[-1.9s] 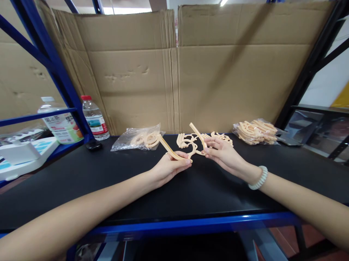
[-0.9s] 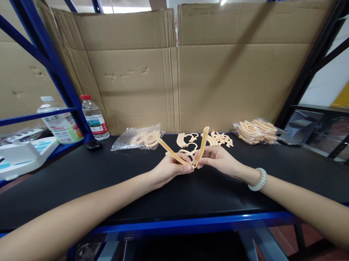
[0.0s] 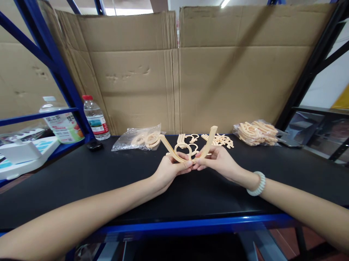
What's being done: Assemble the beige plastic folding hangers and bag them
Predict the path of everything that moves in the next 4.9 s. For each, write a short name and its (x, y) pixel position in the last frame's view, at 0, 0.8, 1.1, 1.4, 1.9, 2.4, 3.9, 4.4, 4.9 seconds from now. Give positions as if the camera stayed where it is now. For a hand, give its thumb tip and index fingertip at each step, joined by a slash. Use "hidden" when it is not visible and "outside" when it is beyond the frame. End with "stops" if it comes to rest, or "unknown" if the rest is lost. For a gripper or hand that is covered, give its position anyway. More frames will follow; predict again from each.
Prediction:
beige plastic folding hanger: (184, 159) (198, 156) (197, 157) (196, 155) (196, 153) (196, 152) (196, 151) (196, 151) (189, 149)
beige plastic hanger arm: (208, 144) (216, 152) (213, 158) (212, 158) (210, 155) (211, 155) (211, 153) (210, 153) (204, 152)
left hand: (195, 162)/(189, 160) (176, 154)/(174, 154) (173, 156)/(170, 156) (173, 157)/(169, 156) (171, 156)/(170, 157) (172, 156)/(172, 156) (171, 152)/(174, 154) (171, 154)/(174, 155) (164, 151)/(167, 154)
right hand: (196, 160)/(196, 157) (220, 153)/(220, 149) (219, 157)/(220, 156) (216, 157)/(218, 156) (215, 156)/(216, 156) (217, 155)/(217, 156) (218, 152)/(218, 154) (218, 153)/(218, 155) (211, 152)/(210, 154)

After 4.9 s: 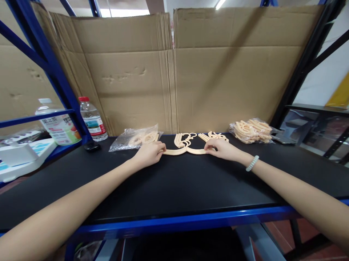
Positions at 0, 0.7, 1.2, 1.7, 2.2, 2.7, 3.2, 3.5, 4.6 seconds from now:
beige plastic hanger arm: hidden hidden hidden hidden (173, 140) (173, 140) (172, 140) (170, 139) (176, 151)
beige plastic hanger hook: hidden hidden hidden hidden hidden (193, 135) (193, 135) (186, 134) (196, 142)
left hand: (161, 151)/(164, 153) (167, 152)/(170, 152) (182, 146)/(182, 143) (176, 144)/(177, 140) (172, 152)/(174, 152) (167, 147)/(170, 146) (173, 138)/(171, 138) (172, 139)/(169, 137) (186, 153)/(180, 151)
right hand: (208, 150)/(206, 153) (213, 149)/(211, 150) (216, 140)/(213, 142) (214, 144)/(213, 146) (212, 150)/(211, 151) (214, 142)/(213, 144) (193, 133)/(195, 136) (187, 138)/(190, 136) (198, 148)/(200, 149)

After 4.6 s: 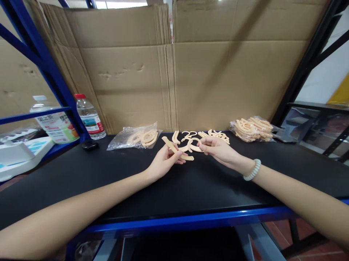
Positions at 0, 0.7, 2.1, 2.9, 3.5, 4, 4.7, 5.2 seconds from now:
beige plastic hanger arm: (175, 150) (174, 156) (174, 152) (168, 148) (168, 149) (168, 150) (169, 151) (169, 152)
beige plastic hanger hook: (195, 141) (198, 142) (196, 143) (186, 141) (185, 141) (181, 141) (181, 143) (181, 145)
beige plastic hanger arm: (201, 135) (201, 135) (201, 135) (203, 137) (204, 135) (193, 134) (188, 138) (189, 141)
left hand: (185, 152)/(179, 150) (187, 161)/(182, 158) (191, 161)/(184, 159) (188, 157)/(185, 154) (186, 156)/(185, 153) (189, 158)/(184, 155) (189, 160)/(184, 156) (190, 161)/(184, 157)
right hand: (197, 147)/(199, 148) (194, 156)/(194, 157) (191, 158)/(196, 159) (206, 138)/(204, 139) (207, 133)/(205, 134) (201, 135)/(197, 138) (192, 154)/(192, 151) (191, 156)/(190, 151)

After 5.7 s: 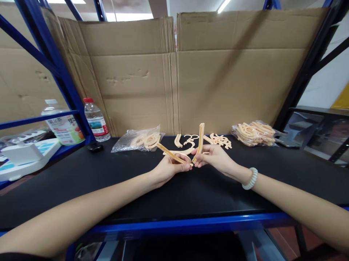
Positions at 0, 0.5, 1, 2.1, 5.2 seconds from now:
beige plastic hanger arm: (173, 156) (174, 156) (174, 156) (175, 152) (180, 158)
beige plastic hanger hook: (184, 154) (185, 155) (185, 155) (194, 139) (191, 144)
beige plastic hanger arm: (201, 142) (199, 148) (198, 150) (212, 152) (209, 158)
left hand: (194, 168)/(190, 164) (194, 171)/(190, 166) (194, 172)/(190, 167) (179, 154)/(177, 151) (175, 158)/(178, 156)
right hand: (194, 156)/(192, 154) (194, 162)/(192, 160) (194, 165)/(194, 163) (215, 156)/(215, 152) unknown

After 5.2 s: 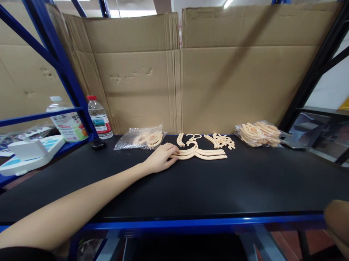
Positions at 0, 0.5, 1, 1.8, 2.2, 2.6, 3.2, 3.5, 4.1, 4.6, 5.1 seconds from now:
beige plastic hanger arm: (178, 140) (178, 140) (178, 140) (178, 139) (177, 138) (176, 137) (186, 148) (187, 160) (184, 160) stops
beige plastic hanger hook: (198, 136) (198, 136) (198, 136) (196, 136) (196, 134) (203, 127) (204, 134) (207, 140) (204, 147) stops
left hand: (177, 157)/(180, 155) (177, 158)/(180, 155) (178, 154)/(180, 151) (178, 140)/(175, 138) (178, 140)/(175, 138) (178, 139)/(175, 139) (190, 151)/(188, 150) (193, 164)/(188, 160) (192, 164)/(187, 161) stops

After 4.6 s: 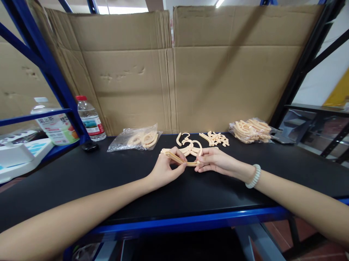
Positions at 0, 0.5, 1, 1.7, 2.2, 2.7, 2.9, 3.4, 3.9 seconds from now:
beige plastic hanger arm: (179, 160) (179, 159) (179, 157) (176, 153) (173, 153) stops
beige plastic hanger hook: (198, 146) (198, 146) (199, 144) (196, 144) (188, 144) (186, 145) stops
beige plastic hanger arm: (205, 137) (205, 137) (205, 137) (205, 137) (205, 137) (205, 138) (205, 137) (204, 135) (198, 140)
left hand: (188, 164)/(185, 163) (188, 164)/(184, 162) (189, 161)/(182, 159) (188, 156)/(181, 151) (194, 162)/(190, 160) stops
right hand: (197, 160)/(200, 161) (195, 159)/(199, 161) (194, 159)/(200, 160) (192, 159)/(196, 161) (209, 132)/(207, 131) (209, 145)/(205, 146) (210, 144)/(206, 146) (211, 131)/(206, 133) (198, 149)/(198, 153)

